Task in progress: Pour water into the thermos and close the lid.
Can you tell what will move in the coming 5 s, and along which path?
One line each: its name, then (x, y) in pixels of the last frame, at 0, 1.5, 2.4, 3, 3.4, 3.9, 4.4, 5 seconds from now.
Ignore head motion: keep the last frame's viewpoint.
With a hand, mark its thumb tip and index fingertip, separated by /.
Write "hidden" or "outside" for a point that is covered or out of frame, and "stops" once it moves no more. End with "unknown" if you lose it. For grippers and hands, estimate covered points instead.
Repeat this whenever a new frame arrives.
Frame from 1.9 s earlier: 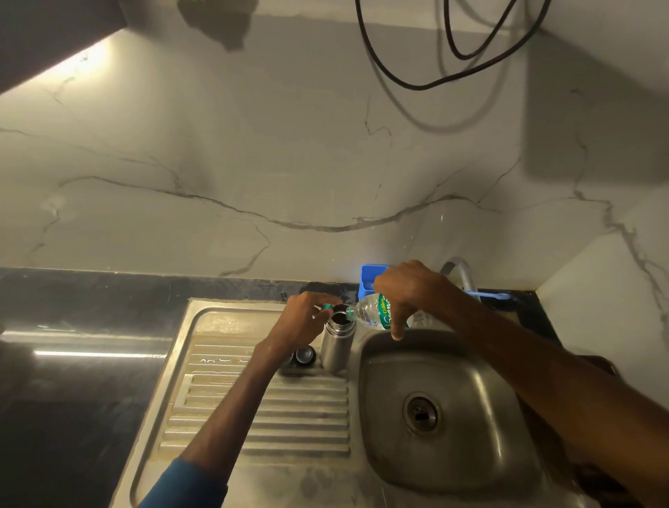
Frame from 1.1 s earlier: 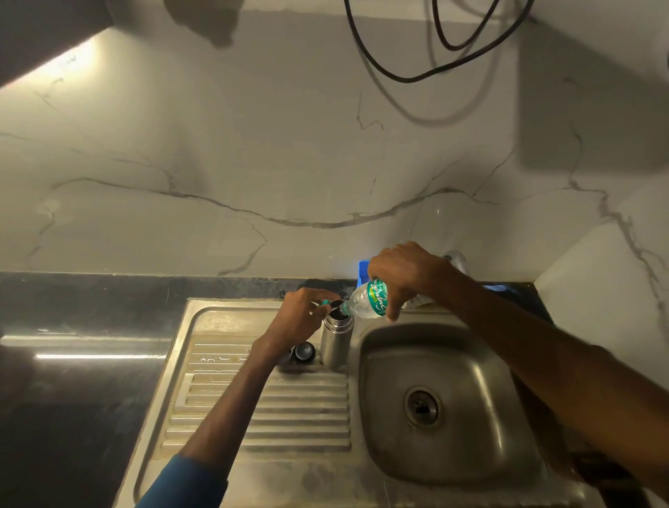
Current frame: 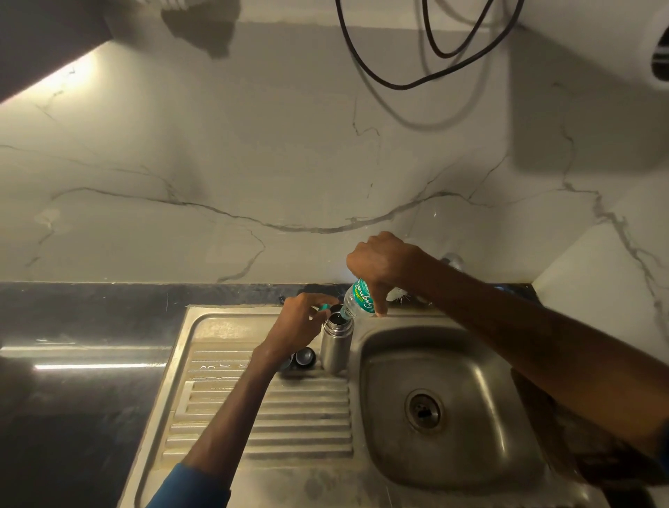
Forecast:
clear plastic water bottle with green label: (366, 293) (408, 319) (403, 308) (353, 259) (327, 282) (326, 277) stops
teal bottle cap: (325, 308) (369, 279) (390, 246) (338, 222) (323, 257) (321, 251) (328, 251) (328, 251)
left hand: (326, 310)/(336, 298) (367, 276)/(373, 269) (381, 248)/(389, 238) (343, 231)/(339, 218) (329, 267)/(319, 256) (326, 259)/(316, 250) (312, 273)/(304, 266) (314, 366)/(313, 340)
right hand: (372, 312)/(363, 269) (388, 331)/(399, 293) (392, 308)/(392, 281) (357, 263)/(370, 236) (380, 280)/(378, 282) (379, 292)/(377, 292) (374, 303)/(372, 303) (375, 331)/(372, 330)

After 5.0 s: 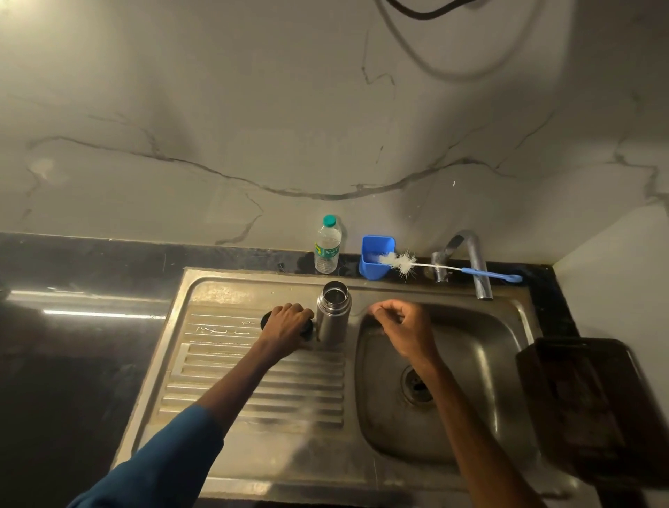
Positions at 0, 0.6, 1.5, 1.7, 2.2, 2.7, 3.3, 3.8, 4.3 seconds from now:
black thermos stopper: (304, 326) (289, 273) (335, 292) (331, 291) (332, 293) (333, 292) (333, 294) stops
left hand: (310, 338)/(311, 311) (301, 289)/(279, 267) (347, 323)/(338, 277) (343, 323)/(335, 283) (343, 324)/(334, 280) (345, 323)/(336, 278) (344, 324)/(336, 278) (345, 325)/(339, 287) (345, 325)/(339, 293)
right hand: (373, 310)/(371, 310) (357, 279)/(363, 270) (329, 306)/(325, 274) (313, 299)/(331, 274) (318, 305)/(329, 274) (317, 307)/(330, 273) (321, 312)/(328, 274) (328, 310)/(328, 278) (337, 312)/(326, 287)

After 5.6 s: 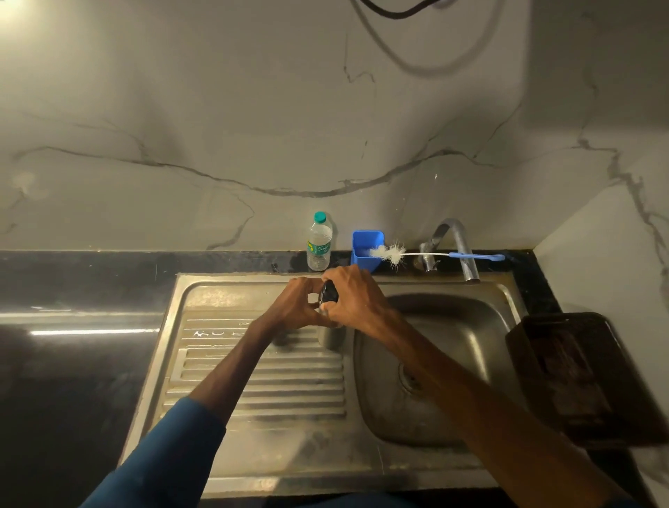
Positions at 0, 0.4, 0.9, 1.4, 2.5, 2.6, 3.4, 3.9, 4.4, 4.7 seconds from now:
steel thermos cup lid with black interior: hidden hidden (275, 315) (324, 253) (328, 304) (327, 300) (328, 297) (330, 300) stops
left hand: (338, 321)/(335, 301) (318, 345)/(309, 291) (290, 328)/(275, 304) (342, 269)/(311, 246) (339, 330)/(335, 295) (340, 329)/(336, 293) (344, 329)/(337, 300) (341, 329)/(336, 297) (343, 328)/(337, 297) (335, 331)/(331, 282)
right hand: (322, 302)/(326, 280) (318, 317)/(322, 278) (317, 312)/(332, 277) (317, 257)/(330, 236) (323, 323)/(321, 285) (315, 311)/(328, 277) (305, 303)/(331, 287) (318, 313)/(330, 278) (316, 315)/(329, 282) (338, 351)/(342, 298)

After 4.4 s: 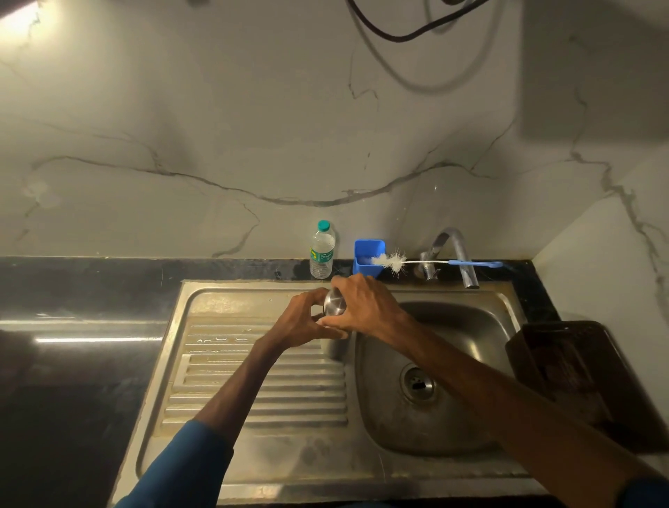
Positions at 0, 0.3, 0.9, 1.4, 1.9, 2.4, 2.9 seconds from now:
steel thermos body: (333, 338) (338, 333) (334, 339) (336, 336) (316, 298) (308, 284) (307, 289)
steel thermos cup lid with black interior: (334, 304) (338, 306) (337, 308) (343, 308) (311, 272) (302, 255) (300, 261)
left hand: (346, 333)/(339, 303) (338, 336)/(334, 288) (337, 328)/(350, 292) (350, 336)/(351, 289) (327, 296)/(312, 268) (319, 275)/(302, 251) (315, 282)/(300, 261)
right hand: (320, 319)/(332, 288) (341, 355)/(344, 304) (323, 341)/(335, 318) (325, 341)/(335, 314) (334, 323)/(343, 300) (345, 329)/(349, 314) (348, 332)/(349, 320)

